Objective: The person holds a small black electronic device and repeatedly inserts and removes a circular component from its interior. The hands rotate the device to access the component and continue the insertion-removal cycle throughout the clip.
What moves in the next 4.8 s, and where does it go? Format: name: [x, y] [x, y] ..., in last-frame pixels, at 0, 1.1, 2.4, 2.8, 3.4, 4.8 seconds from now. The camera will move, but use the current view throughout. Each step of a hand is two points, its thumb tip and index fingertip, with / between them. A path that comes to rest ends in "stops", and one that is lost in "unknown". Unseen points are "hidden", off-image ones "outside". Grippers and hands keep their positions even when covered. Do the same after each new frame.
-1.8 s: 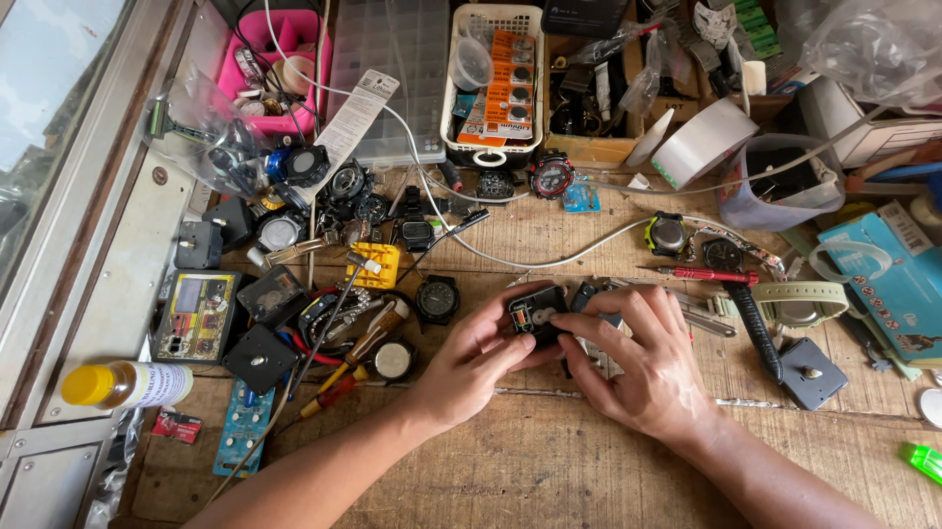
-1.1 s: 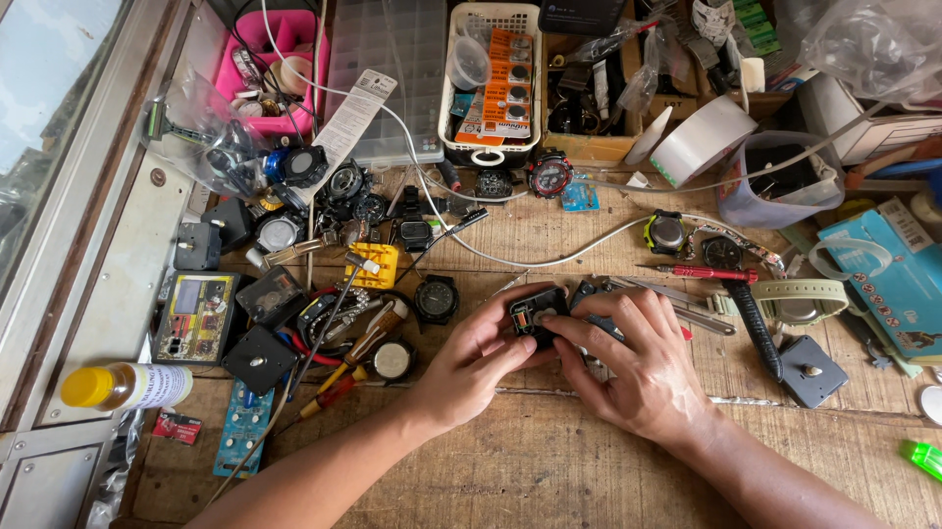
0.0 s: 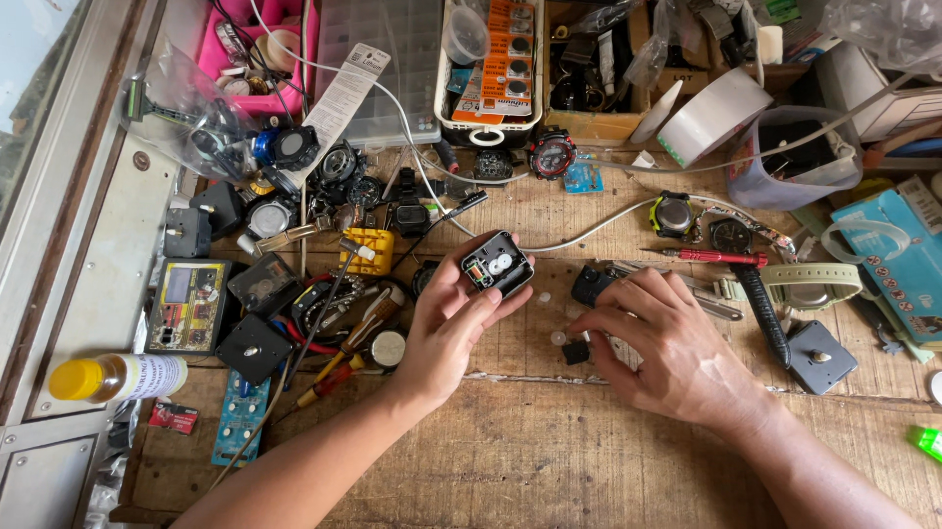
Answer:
black clock movement housing: [496, 266] [548, 316] [546, 315] [544, 315] [543, 313] [511, 276]
small white plastic gear: [571, 329] [558, 313] [548, 313] [546, 312] hidden [511, 277]
left hand: [494, 293]/[498, 242] [540, 345]/[561, 280] [543, 346]/[565, 275] [546, 346]/[563, 276] [544, 346]/[567, 284] [505, 308]/[513, 253]
right hand: [597, 334]/[577, 327] [577, 322]/[580, 317] [580, 329]/[561, 318] [583, 336]/[552, 322] [580, 341]/[547, 312] [579, 357]/[581, 351]

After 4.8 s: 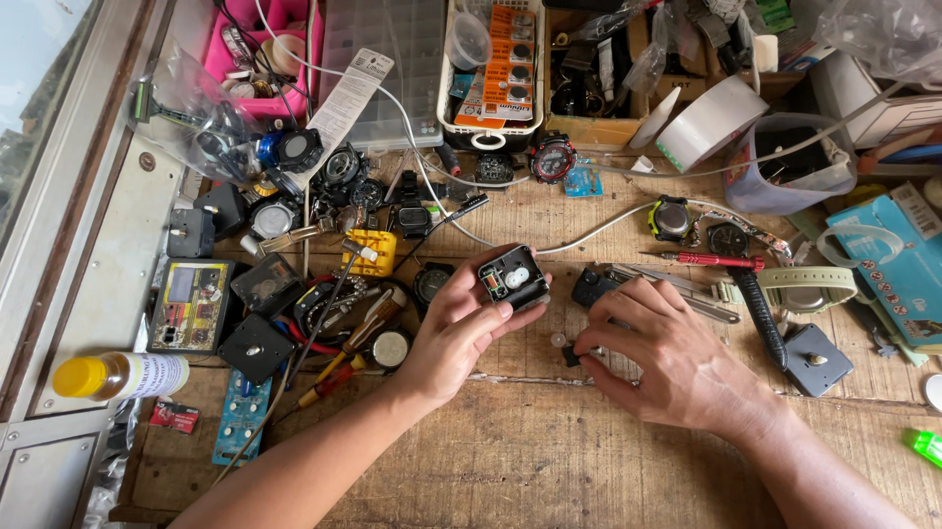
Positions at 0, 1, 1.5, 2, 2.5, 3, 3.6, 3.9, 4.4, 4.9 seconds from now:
black clock movement housing: [512, 278] [518, 283] [519, 285] [520, 286] [522, 287] [522, 287] [522, 288] [522, 288] [522, 290] [530, 295]
small black plastic plate: [571, 356] hidden hidden hidden hidden hidden hidden hidden [588, 318] [597, 311]
small white plastic gear: [512, 279] [518, 285] [519, 286] [520, 287] [522, 288] [522, 288] [522, 290] [523, 290] [524, 290] [530, 297]
left hand: [506, 309]/[514, 255] [511, 315]/[521, 261] [512, 315]/[524, 262] [513, 315]/[525, 263] [514, 315]/[528, 265] [514, 315]/[528, 262] [515, 317]/[529, 263] [515, 317]/[529, 265] [516, 315]/[530, 264] [521, 321]/[538, 268]
right hand: [579, 359]/[581, 352] [597, 326]/[578, 307] [585, 330]/[575, 305] [578, 337]/[572, 311] [578, 333]/[575, 305] [581, 330]/[572, 310] [581, 331]/[579, 311] [586, 336]/[579, 315] [592, 337]/[575, 304] [595, 320]/[602, 302]

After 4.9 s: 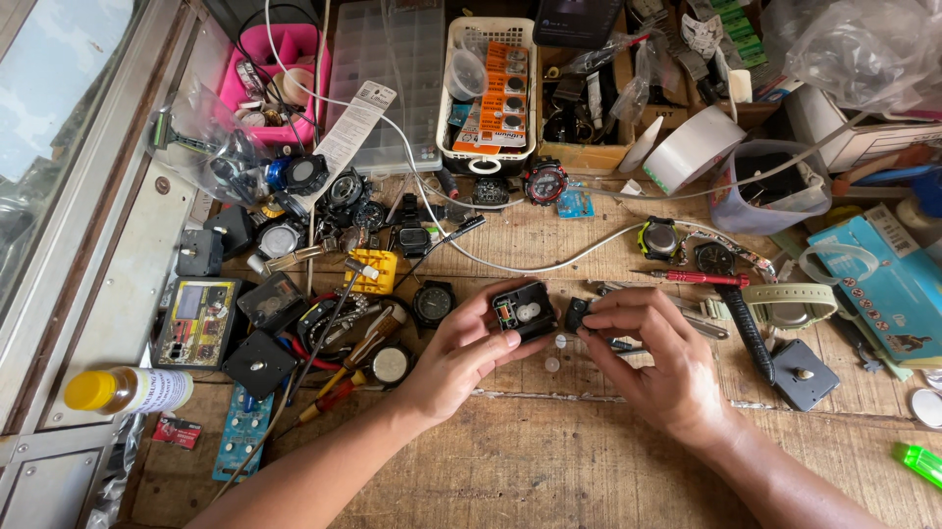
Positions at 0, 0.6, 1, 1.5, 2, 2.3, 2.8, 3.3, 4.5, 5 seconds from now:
black clock movement housing: [524, 312] [536, 324] [537, 326] [538, 327] stops
small black plastic plate: [587, 326] [583, 326] [576, 322] [585, 318] [597, 317] [596, 310] [576, 320] [556, 334] stops
small white plastic gear: [524, 313] [536, 326] [539, 328] [538, 327] [538, 329] [537, 328] [538, 329] [538, 330] hidden hidden
left hand: [516, 336]/[532, 286] [526, 352]/[548, 298] [527, 354]/[550, 299] [529, 353]/[551, 297] [527, 358]/[552, 294] [525, 358]/[550, 294] [528, 354]/[551, 297] [528, 356]/[551, 300] [531, 358]/[553, 302] [529, 365]/[553, 291]
right hand: [586, 335]/[592, 318] [579, 339]/[592, 318] [577, 348]/[585, 314] [581, 340]/[590, 289] [586, 336]/[603, 294] [590, 346]/[598, 296] [583, 345]/[580, 308] [566, 357]/[563, 318] [560, 354]/[552, 318] [559, 343]/[557, 312]

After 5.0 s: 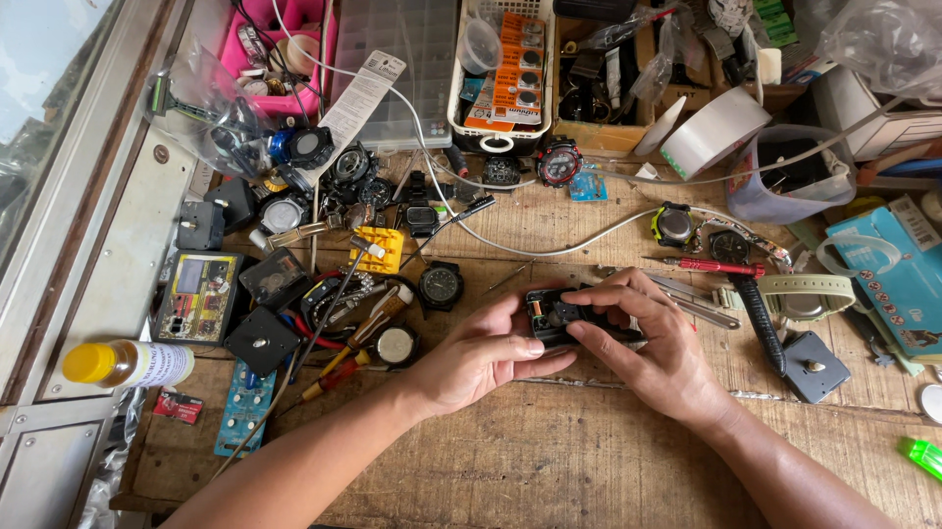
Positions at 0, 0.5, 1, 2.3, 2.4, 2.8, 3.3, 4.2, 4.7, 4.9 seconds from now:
black clock movement housing: [555, 317] [557, 319] [559, 320] [553, 322] [553, 322] [551, 321] [550, 325] [506, 289] stops
small black plastic plate: [564, 314] [564, 318] [565, 320] [557, 317] [557, 317] [555, 318] [558, 322] [511, 286] stops
left hand: [540, 351]/[566, 277] [544, 352]/[571, 282] [548, 357]/[573, 285] [561, 345]/[578, 295] [559, 345]/[578, 293] [560, 343]/[574, 291] [559, 345]/[572, 294] [522, 305]/[528, 261] [516, 296]/[522, 256] [518, 298]/[523, 257]
right hand: [572, 330]/[571, 298] [570, 339]/[568, 303] [578, 338]/[571, 298] [574, 338]/[568, 318] [574, 338]/[568, 319] [574, 339]/[566, 315] [573, 343]/[584, 305] [567, 351]/[563, 338] [560, 363]/[558, 354] [558, 358]/[554, 346]

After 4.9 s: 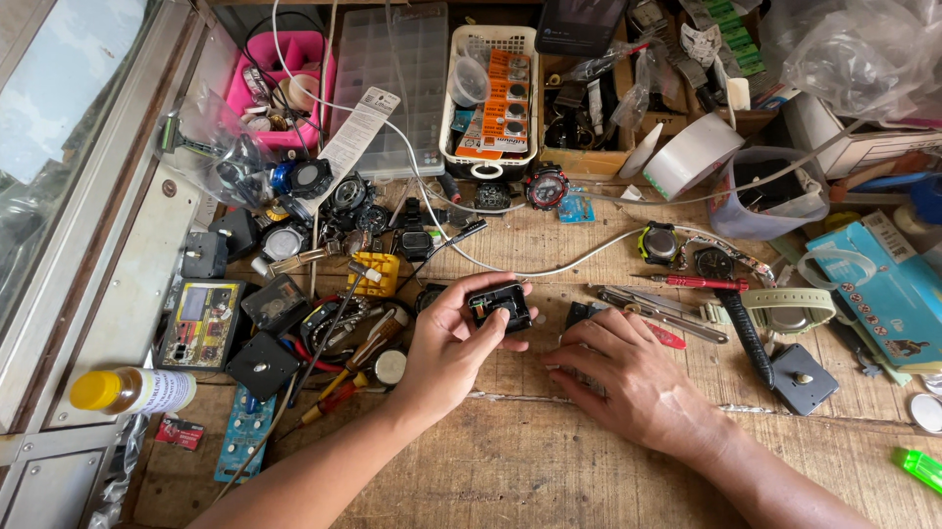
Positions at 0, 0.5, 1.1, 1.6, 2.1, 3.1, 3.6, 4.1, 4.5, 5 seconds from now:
black clock movement housing: [497, 307] [502, 310] [506, 315] [519, 326] [523, 331] [534, 331] [535, 332] [538, 334] [538, 335] [543, 340]
small black plastic plate: [502, 303] [506, 306] [511, 311] [523, 322] [528, 326] [540, 329] [540, 330] [543, 332] stops
left hand: [509, 317]/[513, 278] [513, 322]/[517, 282] [519, 326]/[525, 287] [532, 343]/[538, 300] [534, 346]/[544, 304] [521, 352]/[544, 296] [522, 353]/[545, 297] [527, 359]/[551, 300] [529, 356]/[550, 301] [532, 365]/[560, 309]
right hand: [550, 375]/[546, 363] [549, 369]/[551, 357] [555, 366]/[554, 358] [571, 356]/[572, 346] [576, 357]/[574, 344] [581, 347]/[581, 340] [587, 345]/[585, 340] [576, 348]/[575, 345] [585, 344]/[585, 339] [570, 356]/[569, 344]

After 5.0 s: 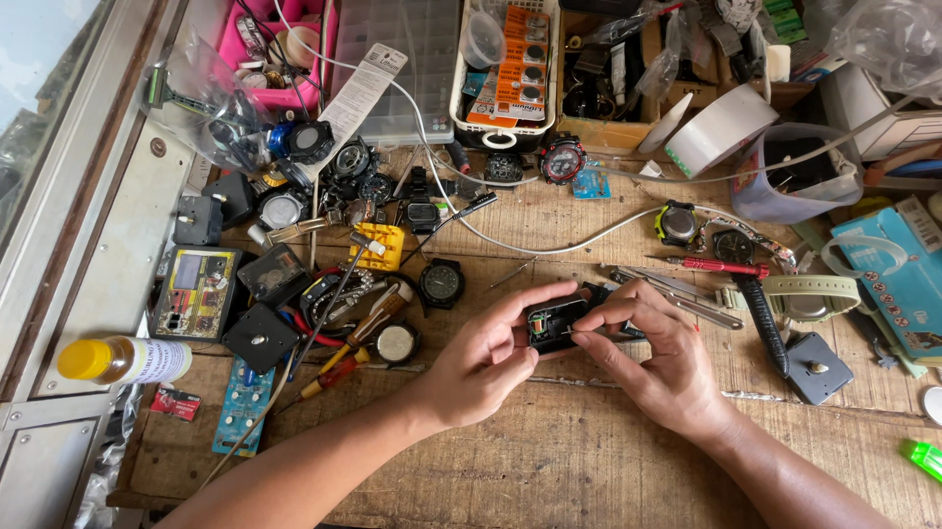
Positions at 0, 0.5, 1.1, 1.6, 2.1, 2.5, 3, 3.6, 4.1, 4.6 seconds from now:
black clock movement housing: [556, 323] [561, 325] [554, 320] [557, 323] [549, 310] [516, 276] [533, 292] [555, 322] [556, 319] [521, 279]
small black plastic plate: [561, 320] [566, 321] [558, 318] [561, 319] [553, 309] [520, 275] [538, 290] [560, 322] [561, 319] [525, 276]
white gear with metal pin: [571, 331] [573, 330] [567, 319] [568, 319] [559, 307] [526, 272] [543, 289] [565, 322] [568, 319] [532, 275]
small translucent gear: hidden hidden hidden hidden hidden [576, 324] [618, 318] [609, 319] [614, 315] [580, 334]
left hand: [544, 350]/[576, 292] [551, 354]/[579, 295] [540, 355]/[569, 276] [542, 356]/[571, 279] [533, 347]/[556, 272] [509, 309]/[519, 241] [522, 326]/[534, 251] [546, 356]/[559, 269] [546, 358]/[558, 271] [522, 310]/[525, 243]
right hand: [582, 340]/[581, 328] [582, 337]/[589, 328] [591, 336]/[581, 314] [576, 354]/[570, 327] [630, 330]/[596, 321] [604, 335]/[601, 320] [622, 336]/[627, 331] [596, 332]/[605, 304] [601, 331]/[616, 306] [588, 346]/[587, 338]

